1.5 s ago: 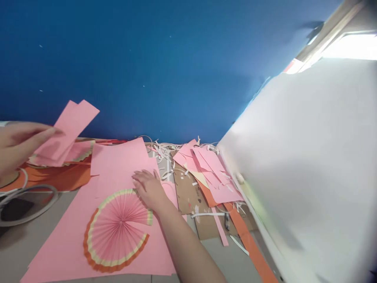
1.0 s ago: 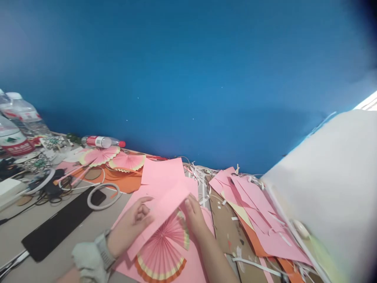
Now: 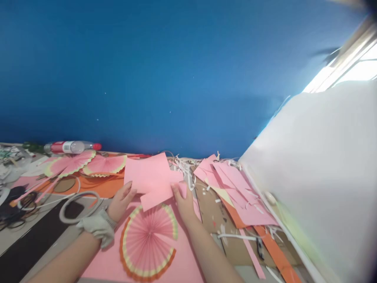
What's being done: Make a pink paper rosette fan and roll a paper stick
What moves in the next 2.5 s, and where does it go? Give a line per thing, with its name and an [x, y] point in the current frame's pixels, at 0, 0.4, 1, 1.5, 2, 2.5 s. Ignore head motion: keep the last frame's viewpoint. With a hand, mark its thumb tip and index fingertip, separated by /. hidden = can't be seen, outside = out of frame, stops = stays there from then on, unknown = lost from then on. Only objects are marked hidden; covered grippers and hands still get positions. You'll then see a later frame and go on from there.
pink paper strip: [162, 194] [159, 190] [157, 187] [157, 186] [156, 183] [156, 188]
left hand: [141, 189]/[143, 187] [144, 192]/[142, 191] [144, 190]/[141, 195] [140, 185]/[140, 191] [133, 183]/[134, 182] [143, 190]/[141, 183]
right hand: [175, 185]/[174, 189] [176, 187]/[173, 187] [173, 185]/[171, 197] [175, 183]/[175, 190] [180, 182]/[178, 191] [177, 184]/[173, 185]

